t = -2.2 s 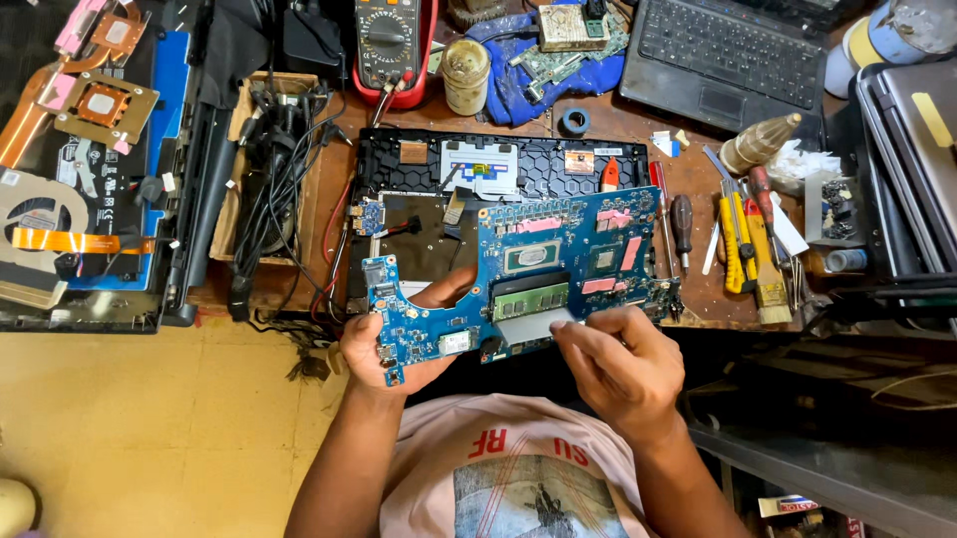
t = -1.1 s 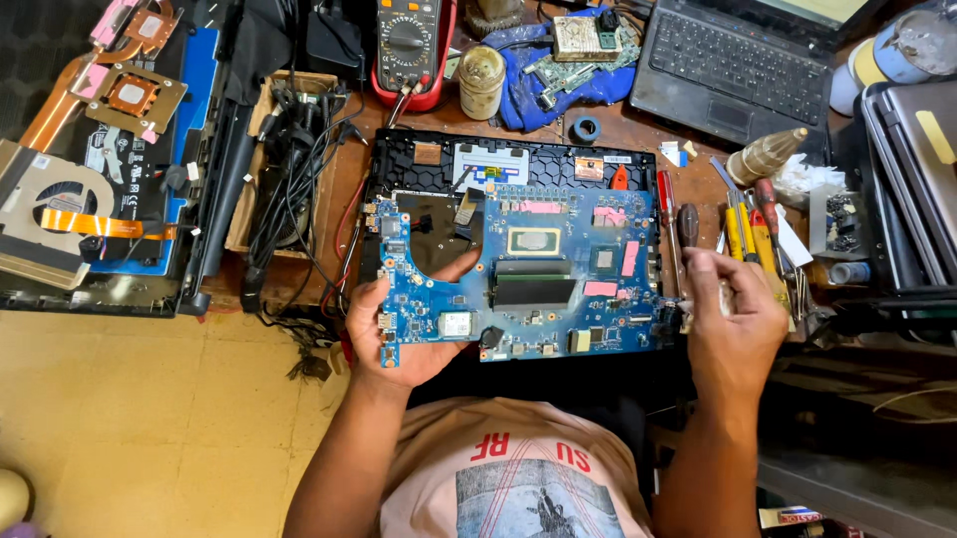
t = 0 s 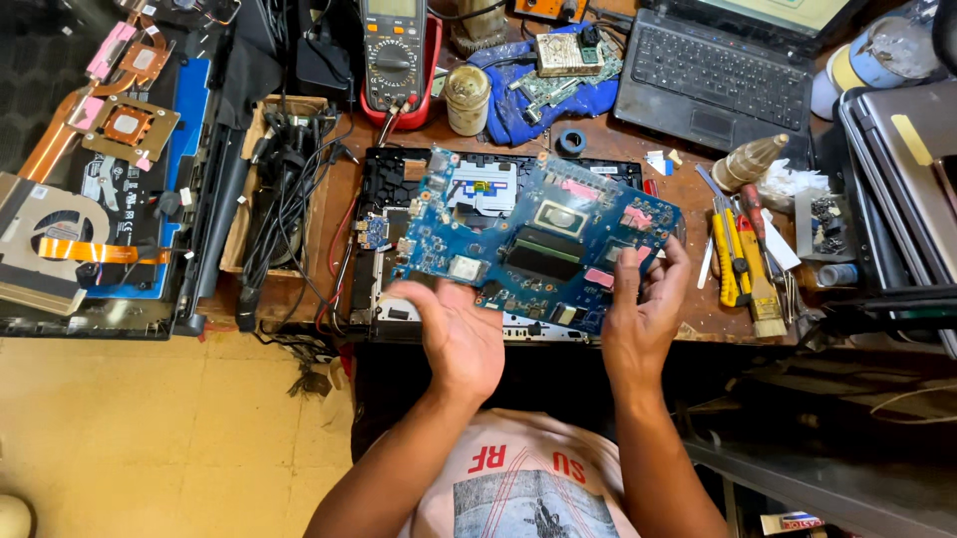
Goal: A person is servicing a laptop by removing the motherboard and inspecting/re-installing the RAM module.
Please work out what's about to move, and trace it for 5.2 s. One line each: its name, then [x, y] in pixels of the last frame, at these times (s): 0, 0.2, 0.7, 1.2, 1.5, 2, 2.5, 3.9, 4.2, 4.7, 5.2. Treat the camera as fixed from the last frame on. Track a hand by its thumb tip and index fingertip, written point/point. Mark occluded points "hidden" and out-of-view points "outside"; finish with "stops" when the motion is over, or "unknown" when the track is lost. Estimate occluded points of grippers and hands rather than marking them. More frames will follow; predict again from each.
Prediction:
blue laptop motherboard: [538, 244] [538, 245] [546, 246] [546, 250] [542, 251] [535, 245] [528, 238] [503, 232] stops
green RAM module: [547, 251] [539, 255] [542, 270] [542, 273] [537, 273] [536, 272] [532, 267] [574, 204] [587, 211] [593, 223] [596, 217]
left hand: [408, 308]/[453, 272] [484, 257]/[480, 272] [510, 278]/[488, 257] [508, 290]/[495, 270] [528, 284]/[507, 264] [510, 281]/[495, 265] [500, 274]/[491, 264] [497, 225]/[494, 224] [501, 217]/[496, 221] [508, 219]/[499, 230] [498, 228]/[489, 236]
right hand: [632, 257]/[665, 232] [584, 263]/[670, 232] [572, 266]/[683, 233] [567, 286]/[700, 241] [556, 288]/[690, 233] [568, 280]/[673, 238] [558, 279]/[665, 226] [586, 202]/[580, 208] [599, 219]/[593, 222] [606, 231]/[606, 243] [606, 226]/[607, 236]

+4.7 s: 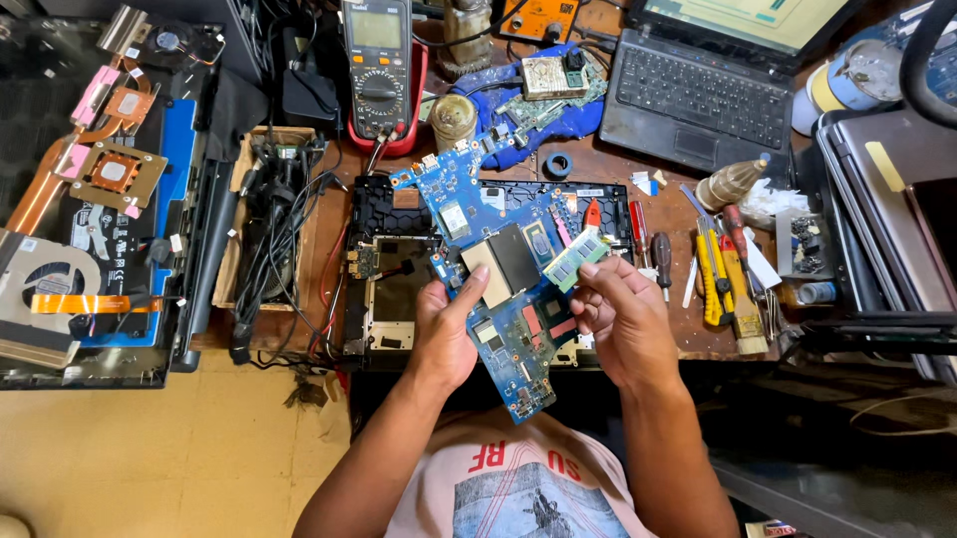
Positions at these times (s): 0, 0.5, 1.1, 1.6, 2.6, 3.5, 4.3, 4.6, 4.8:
green RAM module: [576, 260] [578, 256] [580, 254] [559, 272] [578, 280] [607, 250] [581, 265] [583, 271] [583, 274]
left hand: [492, 261]/[484, 270] [484, 265]/[475, 271] [486, 264]/[478, 263] [502, 264]/[494, 269] [493, 269]/[485, 274] [488, 242]/[429, 238] [570, 284]/[569, 261] [567, 278]/[568, 285] [571, 276]/[574, 283]
right hand: [588, 268]/[589, 280] [587, 266]/[589, 274] [586, 268]/[592, 272] [573, 277]/[561, 284] [578, 269]/[578, 274] [613, 263]/[615, 264] [579, 274]/[587, 267] [601, 284]/[599, 280] [610, 286]/[605, 282]

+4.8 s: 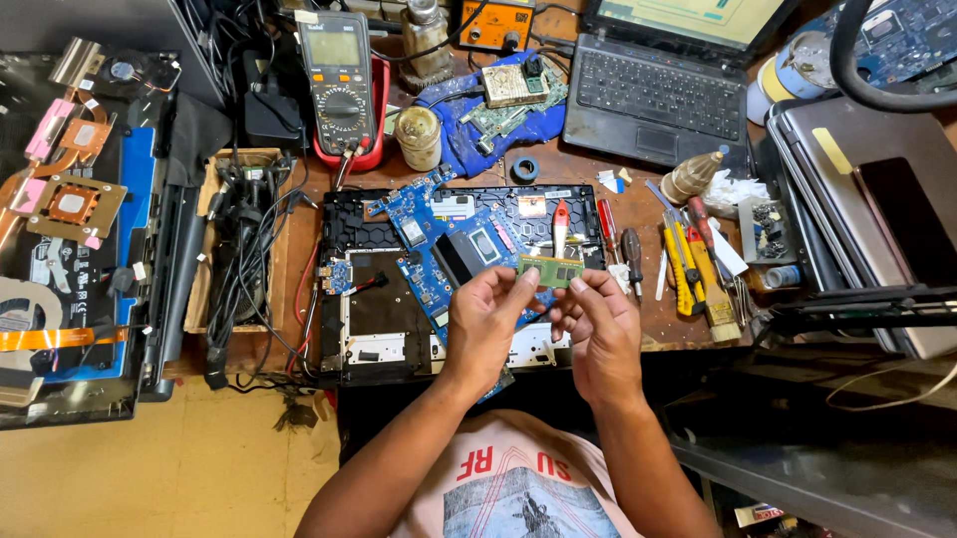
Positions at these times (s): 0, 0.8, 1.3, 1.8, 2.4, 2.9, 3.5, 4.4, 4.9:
green RAM module: [550, 272] [538, 276] [533, 277] [530, 280] [529, 279] [530, 281] [534, 285] [516, 288] [532, 292]
left hand: [538, 275]/[543, 282] [528, 270]/[530, 277] [520, 270]/[525, 278] [515, 270]/[519, 282] [525, 274]/[529, 288] [528, 274]/[533, 290] [531, 277]/[536, 294] [515, 275]/[522, 299] [531, 284]/[543, 295]
right hand: [578, 283]/[574, 279] [562, 293]/[559, 294] [554, 298]/[554, 303] [551, 301]/[553, 305] [549, 302]/[550, 307] [548, 306]/[547, 308] [548, 312]/[542, 312] [578, 295]/[563, 302] [571, 300]/[562, 305]

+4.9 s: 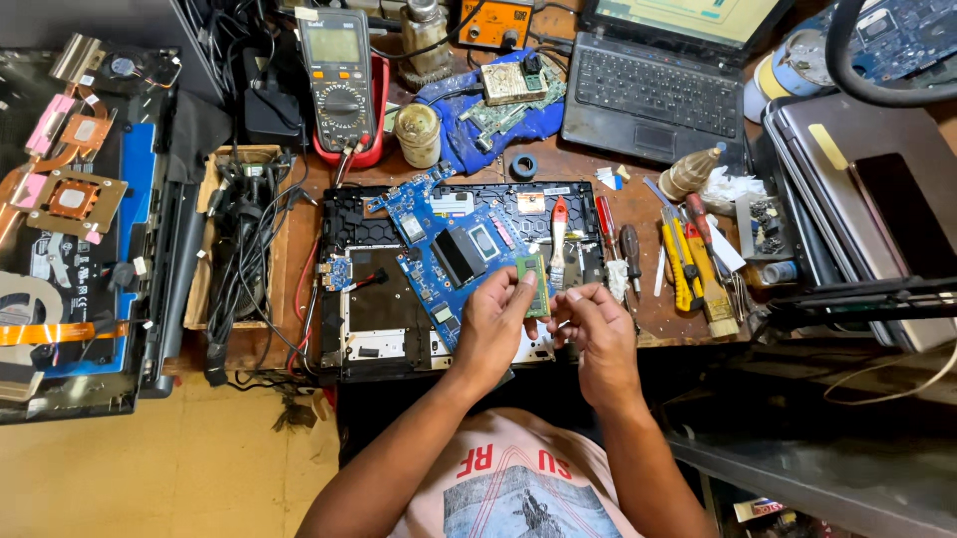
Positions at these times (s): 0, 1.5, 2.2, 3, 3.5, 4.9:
green RAM module: [532, 285] [589, 264] [616, 352] [607, 372] [611, 381] [616, 391]
small pale eraser: hidden [624, 260] [631, 350] [598, 391] [622, 383] [610, 411]
left hand: [532, 277]/[544, 289] [593, 257]/[617, 241] [608, 329]/[639, 336] [603, 349]/[626, 357] [607, 356]/[631, 367] [611, 367]/[636, 385]
right hand: [571, 293]/[562, 298] [635, 265]/[636, 254] [631, 357]/[641, 345] [598, 398]/[608, 390] [623, 390]/[632, 395] [610, 419]/[625, 423]

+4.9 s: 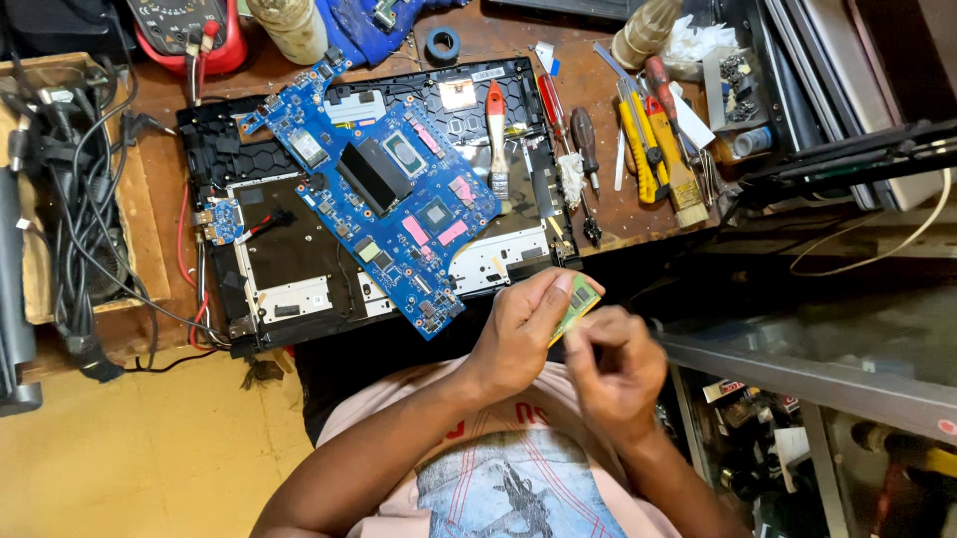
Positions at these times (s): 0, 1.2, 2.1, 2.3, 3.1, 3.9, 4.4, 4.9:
small pale eraser: [571, 329] [562, 336] [582, 307] [556, 344] [570, 320] [591, 296] [561, 324] [547, 334]
left hand: [567, 281]/[599, 295] [564, 272]/[601, 275] [565, 278]/[596, 287] [564, 278]/[596, 290] [561, 281]/[593, 293] [564, 281]/[592, 295] [553, 273]/[587, 280] [551, 272]/[585, 282]
right hand: [573, 338]/[589, 339] [558, 339]/[569, 344] [584, 318]/[597, 319] [550, 355]/[563, 356] [574, 333]/[587, 333] [597, 304]/[605, 306] [559, 330]/[571, 331] [545, 342]/[555, 339]

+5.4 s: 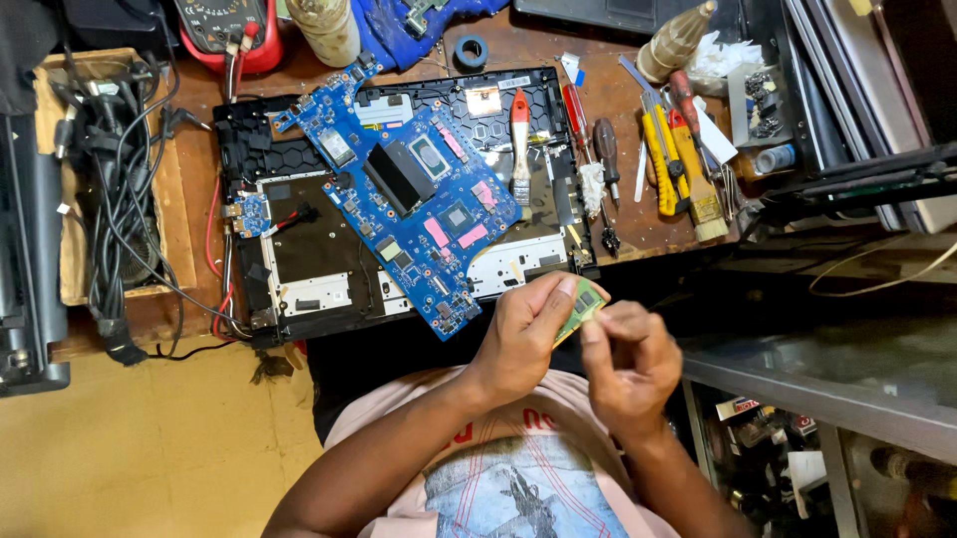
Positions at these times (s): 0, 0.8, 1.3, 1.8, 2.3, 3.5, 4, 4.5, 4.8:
small pale eraser: [589, 315] [604, 299] [609, 296] [581, 328] [570, 338] [567, 344] [563, 350] [602, 302] [605, 302]
right hand: [588, 323]/[601, 329] [608, 305]/[618, 311] [610, 301]/[622, 303] [580, 333]/[591, 335] [567, 348]/[580, 348] [567, 355]/[582, 359] [557, 364]/[567, 361] [606, 311]/[616, 315] [613, 313]/[621, 317]

